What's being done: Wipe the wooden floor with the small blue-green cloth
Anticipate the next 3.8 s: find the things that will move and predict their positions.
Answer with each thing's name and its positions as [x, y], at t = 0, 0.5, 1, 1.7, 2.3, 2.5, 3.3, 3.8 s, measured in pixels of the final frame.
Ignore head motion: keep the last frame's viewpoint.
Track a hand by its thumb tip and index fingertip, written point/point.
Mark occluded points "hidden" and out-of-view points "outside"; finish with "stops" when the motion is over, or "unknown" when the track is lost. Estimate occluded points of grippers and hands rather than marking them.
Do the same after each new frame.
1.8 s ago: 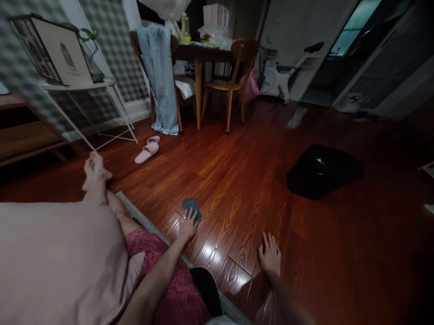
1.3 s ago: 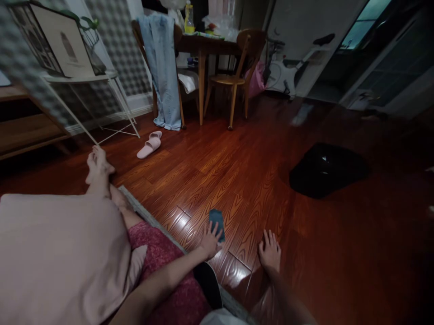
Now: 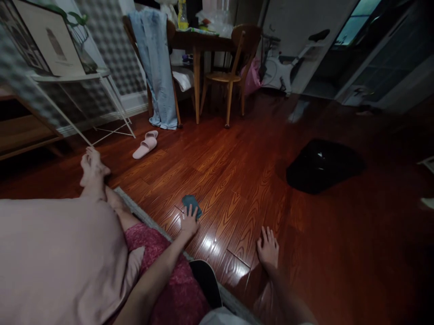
small blue-green cloth: [191, 206] [200, 216] [197, 215] [188, 218] [184, 219] [194, 220] [190, 211] [211, 226]
left hand: [197, 220]/[196, 208] [206, 231]/[208, 217] [201, 222]/[203, 214] [195, 226]/[193, 214] [191, 226]/[189, 215] [197, 226]/[198, 215] [195, 222]/[195, 209] [210, 240]/[217, 225]

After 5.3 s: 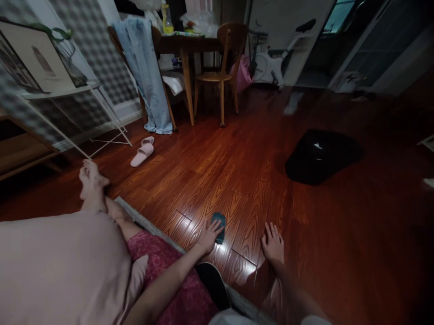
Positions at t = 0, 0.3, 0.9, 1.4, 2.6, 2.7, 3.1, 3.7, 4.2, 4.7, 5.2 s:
small blue-green cloth: [218, 227] [187, 215] [208, 218] [209, 222] [216, 232] [214, 229] [233, 239] [245, 231] [249, 247] [241, 250] [242, 222]
left hand: [214, 241]/[224, 227] [192, 224]/[192, 211] [206, 232]/[212, 217] [211, 237]/[214, 219] [218, 257]/[218, 226] [211, 253]/[211, 224] [205, 253]/[208, 231] [203, 252]/[207, 232] stops
right hand: [264, 235]/[266, 223] [264, 235]/[266, 224] [264, 236]/[266, 223] [264, 235]/[266, 223] [229, 237]/[223, 225] [215, 240]/[209, 227] [223, 258]/[226, 238] [237, 236]/[241, 222] [246, 257]/[245, 241] [239, 264]/[235, 243] [231, 227]/[237, 215]

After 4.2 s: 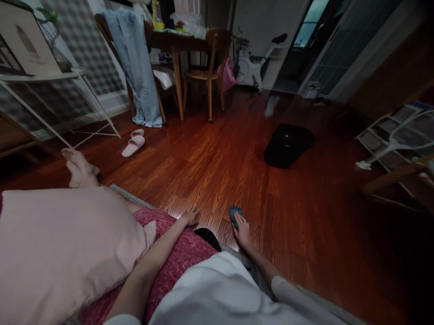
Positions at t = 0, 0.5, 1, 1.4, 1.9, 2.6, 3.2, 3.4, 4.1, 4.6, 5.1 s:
small blue-green cloth: [237, 218] [230, 221] [230, 199] [230, 224] [229, 199] [229, 200] [228, 219] [232, 204] [243, 169] [220, 176] [224, 207]
left hand: [198, 223]/[200, 210] [199, 223]/[200, 210] [198, 223]/[200, 210] [199, 223]/[200, 210] [199, 223]/[200, 211] [199, 224]/[200, 211] [203, 225]/[204, 210] [205, 221]/[208, 207] [209, 223]/[205, 201] [209, 225]/[205, 201] [213, 220]/[206, 199]
right hand: [235, 225]/[233, 213] [229, 232]/[225, 216] [221, 204]/[226, 194] [221, 232]/[226, 218] [219, 205]/[225, 196] [220, 206]/[225, 196] [221, 227]/[224, 213] [224, 210]/[229, 200] [234, 169]/[242, 167] [213, 182]/[216, 174] [218, 217]/[219, 204]

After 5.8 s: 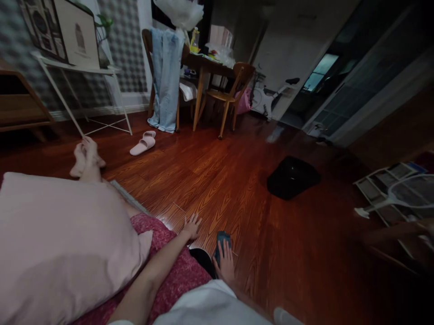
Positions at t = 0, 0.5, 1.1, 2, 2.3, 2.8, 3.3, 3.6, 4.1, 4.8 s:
small blue-green cloth: [223, 246] [229, 224] [227, 220] [230, 223] [223, 247] [228, 223] [229, 230] [231, 224] [229, 225] [234, 254]
right hand: [215, 254]/[219, 240] [219, 229]/[225, 219] [217, 223]/[224, 215] [226, 235]/[226, 219] [220, 262]/[221, 238] [221, 229]/[224, 218] [219, 233]/[225, 222] [221, 227]/[227, 217] [220, 230]/[225, 219] [225, 258]/[231, 244]

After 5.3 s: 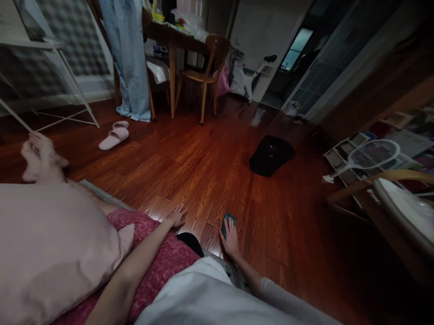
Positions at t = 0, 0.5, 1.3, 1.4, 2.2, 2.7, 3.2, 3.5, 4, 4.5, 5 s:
small blue-green cloth: [229, 226] [229, 217] [225, 233] [227, 224] [212, 229] [217, 204] [215, 230] [214, 204] [216, 231] [214, 206] [239, 219]
right hand: [220, 230]/[225, 219] [220, 220]/[225, 210] [216, 238]/[221, 225] [217, 228]/[222, 217] [204, 240]/[206, 224] [207, 207]/[212, 198] [206, 239]/[210, 222] [204, 209]/[209, 198] [210, 238]/[210, 224] [206, 210]/[209, 200] [231, 222]/[233, 213]

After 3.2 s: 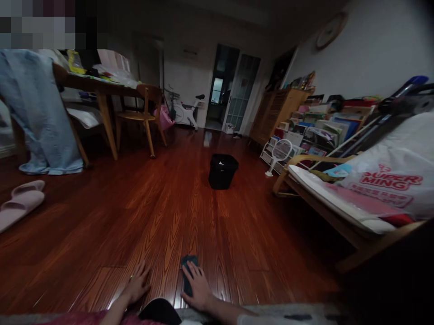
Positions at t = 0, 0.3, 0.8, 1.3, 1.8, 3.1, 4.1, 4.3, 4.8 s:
small blue-green cloth: [190, 274] [182, 241] [192, 274] [184, 243] [213, 244] [160, 259] [125, 228] [160, 216] [148, 220]
left hand: [148, 287]/[150, 266] [148, 287]/[150, 265] [149, 288]/[150, 266] [151, 288]/[151, 265] [150, 289]/[152, 265] [172, 274]/[169, 252] [142, 225]/[128, 222] [173, 221]/[167, 212] [156, 228]/[157, 218]
right hand: [182, 293]/[182, 267] [172, 254]/[176, 236] [188, 288]/[183, 268] [175, 253]/[177, 239] [206, 252]/[206, 241] [202, 247]/[201, 235] [197, 256]/[191, 244] stops

